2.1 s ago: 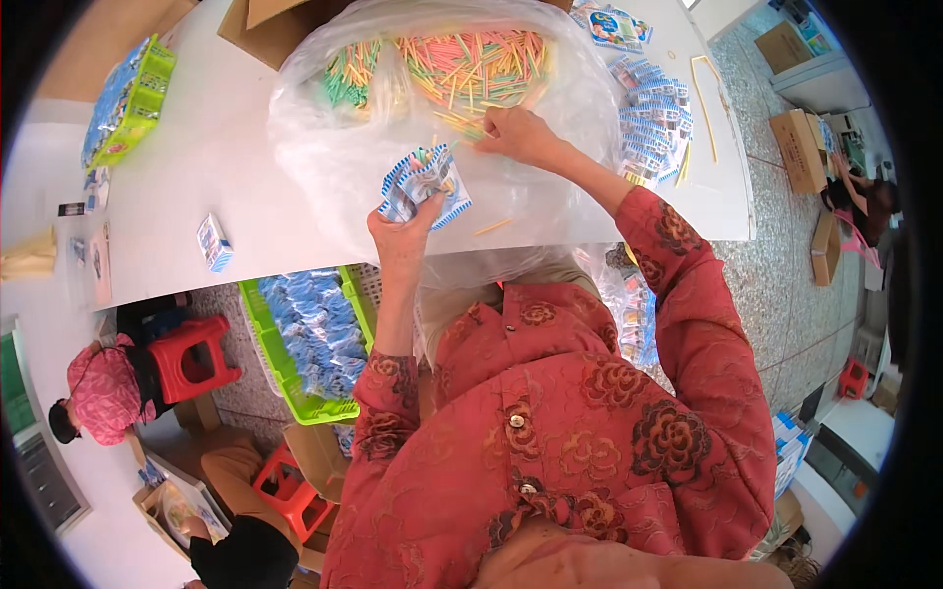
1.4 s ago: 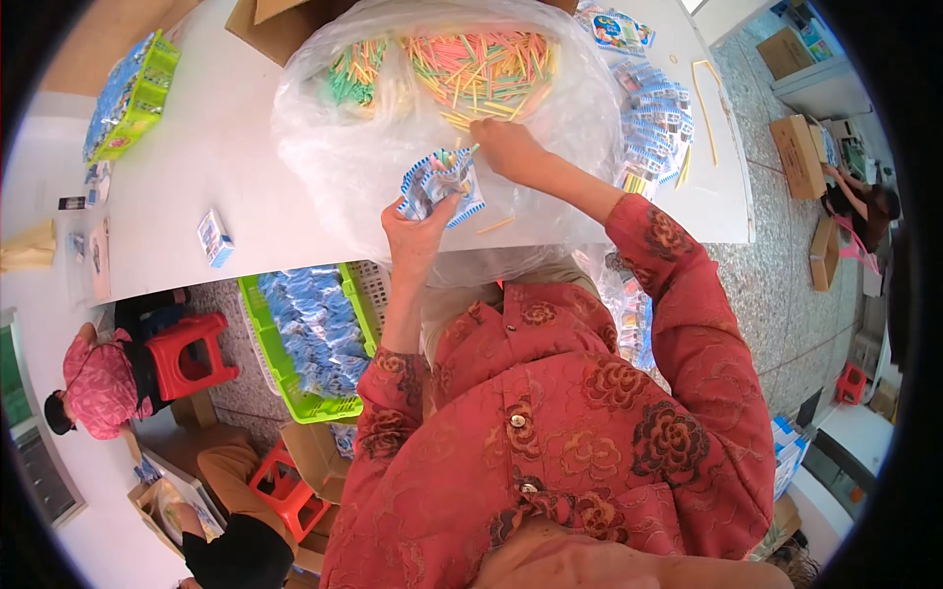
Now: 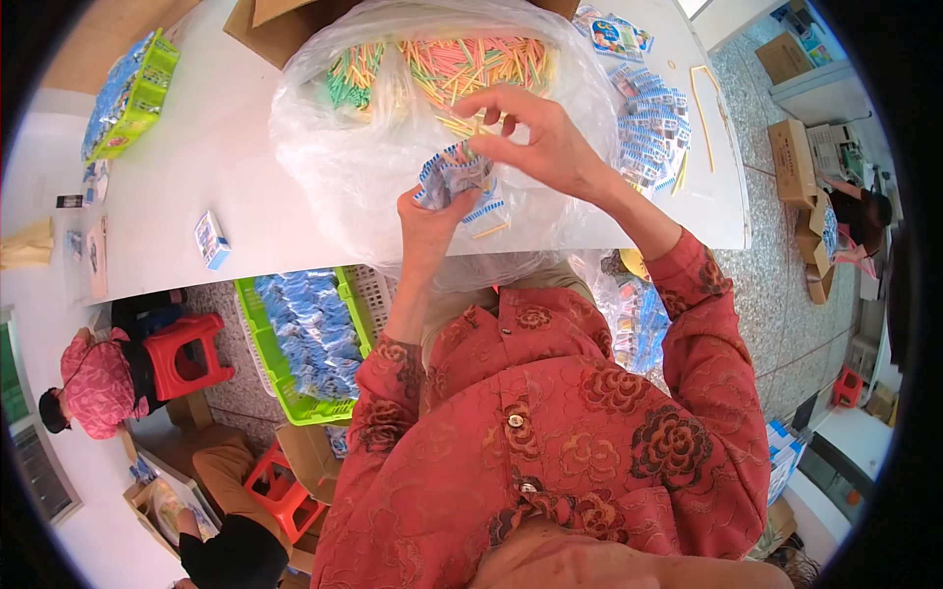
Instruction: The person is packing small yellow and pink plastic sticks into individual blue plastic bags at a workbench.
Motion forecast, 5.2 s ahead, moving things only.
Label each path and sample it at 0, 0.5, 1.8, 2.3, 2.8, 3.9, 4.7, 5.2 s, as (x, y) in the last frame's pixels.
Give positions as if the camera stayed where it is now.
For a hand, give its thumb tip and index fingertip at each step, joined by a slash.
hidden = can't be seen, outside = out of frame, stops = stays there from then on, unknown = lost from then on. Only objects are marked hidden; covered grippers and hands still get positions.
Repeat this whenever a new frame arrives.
stack of blue striped plastic bags: (455, 186) (447, 170) (425, 195) (460, 210) (502, 214) (512, 233) (556, 243) (584, 240)
blue striped plastic bag: (461, 171) (462, 155) (632, 193) (624, 204) stops
blue striped plastic bag: hidden hidden hidden hidden hidden (515, 229) (560, 232) (586, 229)
left hand: (473, 190)/(468, 173) (471, 176)/(462, 159) (433, 185)/(425, 171) (469, 203)/(461, 185) (518, 223)/(513, 208) (526, 250)/(522, 224) (545, 246)/(542, 217) (571, 240)/(562, 206)
right hand: (478, 142)/(468, 122) (494, 142)/(485, 130) (652, 180)/(650, 177) (641, 206)/(654, 196) (578, 198)/(581, 176) (553, 236)/(555, 203) (588, 241)/(593, 216) (622, 235)/(626, 214)

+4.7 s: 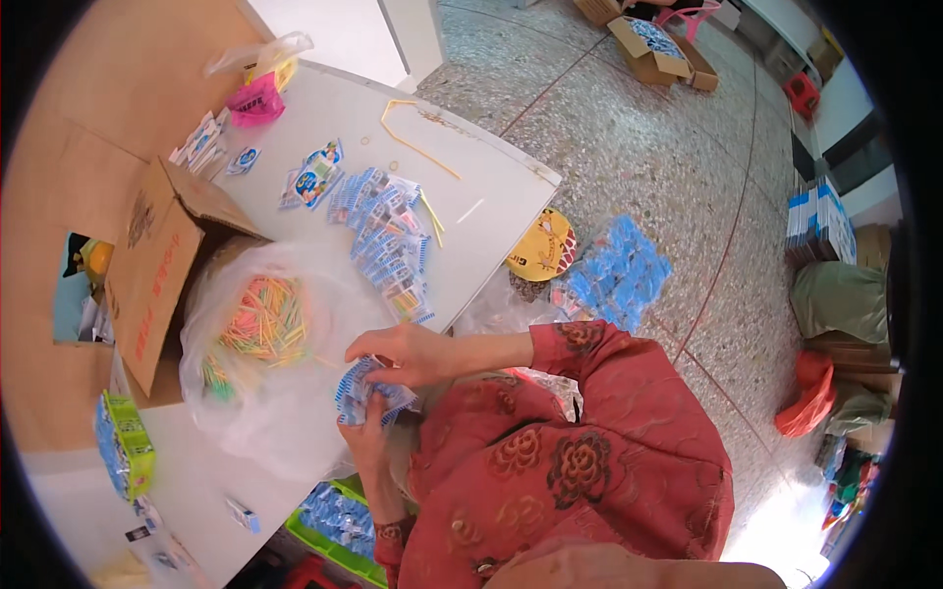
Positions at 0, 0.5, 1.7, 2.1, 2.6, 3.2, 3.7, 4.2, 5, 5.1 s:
stack of blue striped plastic bags: (368, 393) (376, 377) (344, 425) (351, 415) (355, 404) (323, 423) (337, 419) (332, 428) stops
blue striped plastic bag: (364, 384) (370, 370) (338, 422) (344, 409) (348, 398) (321, 420) (329, 416) (324, 427) stops
left hand: (376, 394)/(360, 377) (382, 377)/(361, 360) (367, 408)/(347, 392) (362, 404)/(340, 386) (367, 393)/(350, 379) (345, 408)/(337, 402) (340, 415)/(335, 409) (334, 424)/(327, 418) (343, 424)/(329, 416) (344, 424)/(329, 416)
right hand: (374, 379)/(357, 364) (379, 359)/(372, 340) (352, 406)/(326, 406) (355, 408)/(342, 404) (360, 400)/(353, 389) (339, 423)/(329, 419) (300, 342)/(295, 339) (303, 293)/(293, 295) (292, 306)/(288, 306) (294, 305)/(289, 304)

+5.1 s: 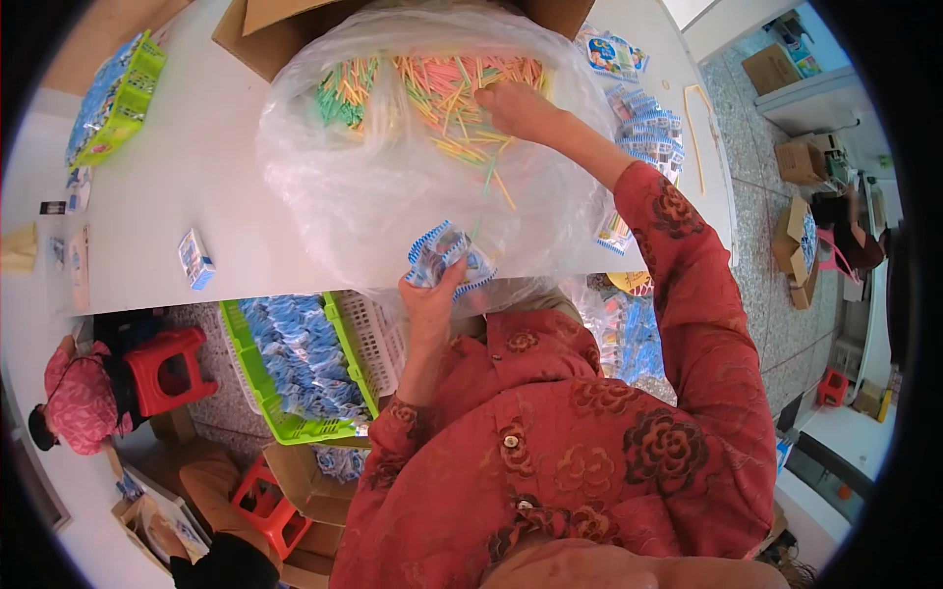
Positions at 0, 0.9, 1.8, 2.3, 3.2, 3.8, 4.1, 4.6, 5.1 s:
stack of blue striped plastic bags: (448, 259) (456, 248) (477, 216) (479, 217) (478, 203) (479, 205) (482, 201) (474, 198) (425, 214)
blue striped plastic bag: (441, 250) (453, 239) (476, 205) (479, 205) (476, 191) (474, 190) (478, 191) (475, 184) (419, 203)
small bunch of colored plastic sticks: hidden (489, 126) (518, 150) (521, 147) (522, 149) (528, 148) (517, 155) (503, 165) (428, 184)
left hand: (460, 264)/(447, 242) (466, 252)/(457, 236) (487, 218)/(484, 209) (488, 216)/(482, 208) (488, 206)/(486, 195) (495, 206)/(483, 183) (494, 203)/(491, 190) (490, 202)/(484, 183) (437, 215)/(426, 195)
right hand: (493, 112)/(486, 105) (483, 130)/(493, 116) (510, 159)/(506, 157) (510, 155)/(507, 153) (511, 173)/(509, 167) (515, 169)/(511, 159) (507, 176)/(507, 166) (512, 152)/(490, 143) (508, 156)/(502, 146)

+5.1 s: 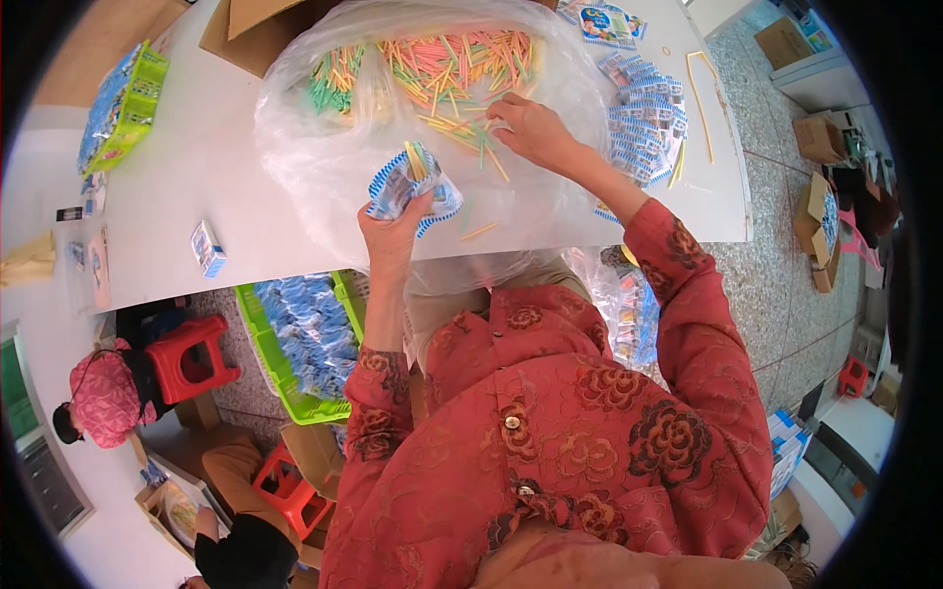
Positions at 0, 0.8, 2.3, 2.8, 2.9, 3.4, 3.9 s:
stack of blue striped plastic bags: (414, 191) (420, 196) (458, 166) (448, 162) (447, 163) (448, 157) (429, 160)
blue striped plastic bag: (408, 181) (414, 186) (461, 154) (448, 150) (447, 151) (462, 143) (425, 149)
small bunch of colored plastic sticks: hidden (464, 86) (477, 111) (469, 115) (469, 127) (479, 120) hidden
left hand: (425, 192)/(415, 173) (431, 198)/(420, 177) (470, 169)/(467, 157) (465, 163)/(461, 149) (464, 164)/(461, 150) (465, 163)/(461, 150) (436, 155)/(430, 146)
right hand: (501, 130)/(494, 120) (469, 91)/(472, 91) (473, 125)/(477, 125) (481, 98)/(464, 96) (488, 93)/(469, 88) (499, 125)/(492, 119) (515, 98)/(518, 90)

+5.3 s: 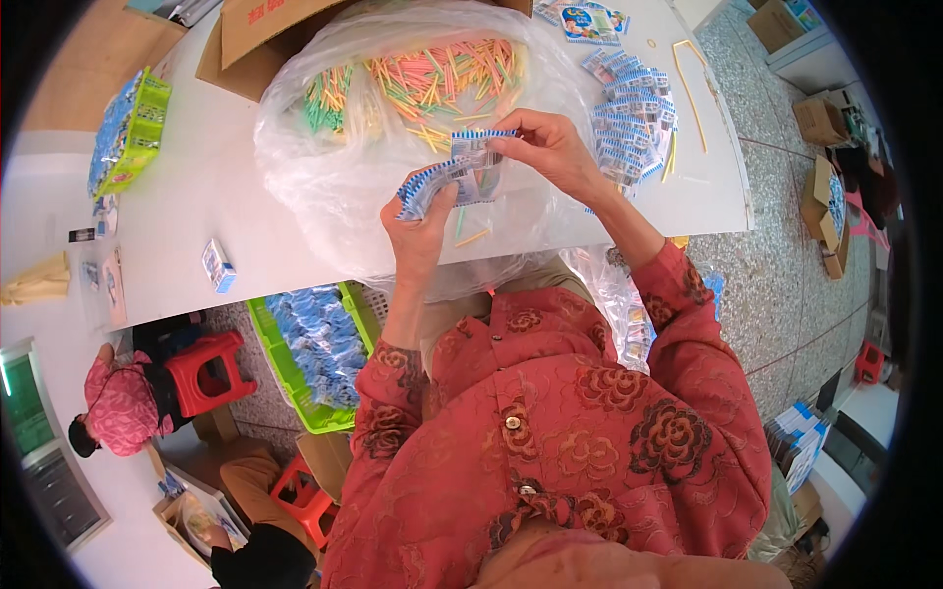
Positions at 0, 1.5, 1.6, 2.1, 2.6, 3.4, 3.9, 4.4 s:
stack of blue striped plastic bags: (427, 188) (474, 217) (477, 216) (497, 230) (479, 237) (455, 232) (438, 232) (427, 234)
blue striped plastic bag: (479, 163) (609, 175) (611, 178) (608, 188) stops
blue striped plastic bag: hidden hidden hidden (499, 224) (480, 231) (454, 226) (432, 227) (422, 229)
left hand: (452, 188)/(446, 174) (491, 219)/(481, 197) (493, 218)/(484, 201) (511, 234)/(508, 221) (493, 249)/(491, 235) (483, 241)/(476, 223) (453, 238)/(446, 224) (445, 242)/(434, 226)
right hand: (495, 145)/(486, 142) (619, 161)/(621, 152) (624, 161)/(627, 150) (520, 219)/(527, 209) (502, 219)/(502, 207) (489, 241)/(483, 233) (488, 109)/(481, 103) (515, 71)/(493, 70)

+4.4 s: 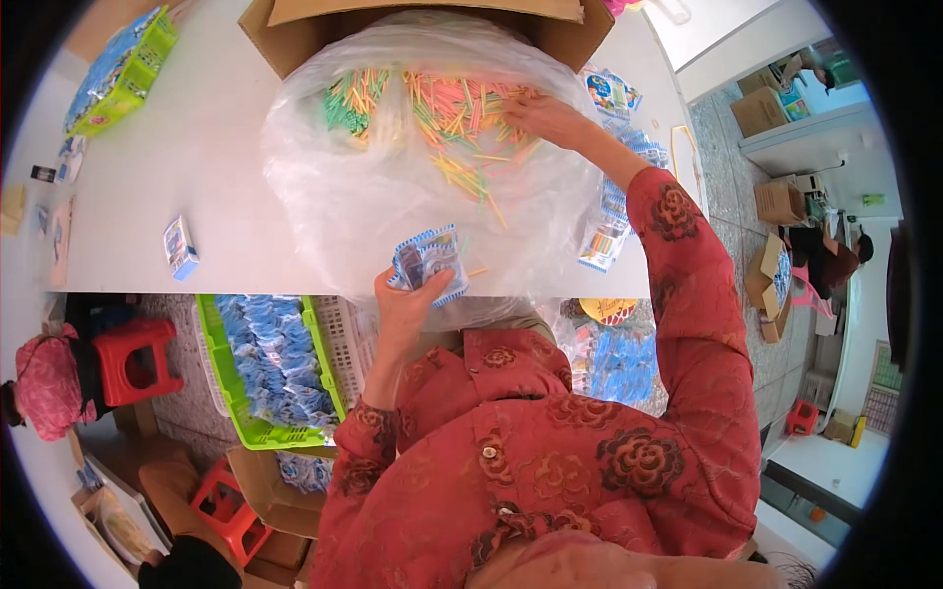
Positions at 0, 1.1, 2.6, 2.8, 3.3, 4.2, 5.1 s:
stack of blue striped plastic bags: (429, 264) (429, 258) (459, 220) (460, 220) stops
blue striped plastic bag: (424, 258) (424, 252) (467, 210) stops
small bunch of colored plastic sticks: hidden (501, 153) (507, 166) (508, 156) (509, 159) (488, 175) (481, 188)
left hand: (447, 275)/(437, 257) (447, 264)/(431, 250) (471, 227)/(463, 221) (466, 226)/(454, 226) (478, 221)/(470, 210) (483, 221)/(477, 204) (484, 228)/(478, 206)
right hand: (531, 122)/(512, 115) (492, 149)/(493, 146) (501, 180)/(500, 169) (500, 170)/(501, 164) (496, 175)/(499, 169) (524, 149)/(485, 147) (492, 174)/(476, 128)

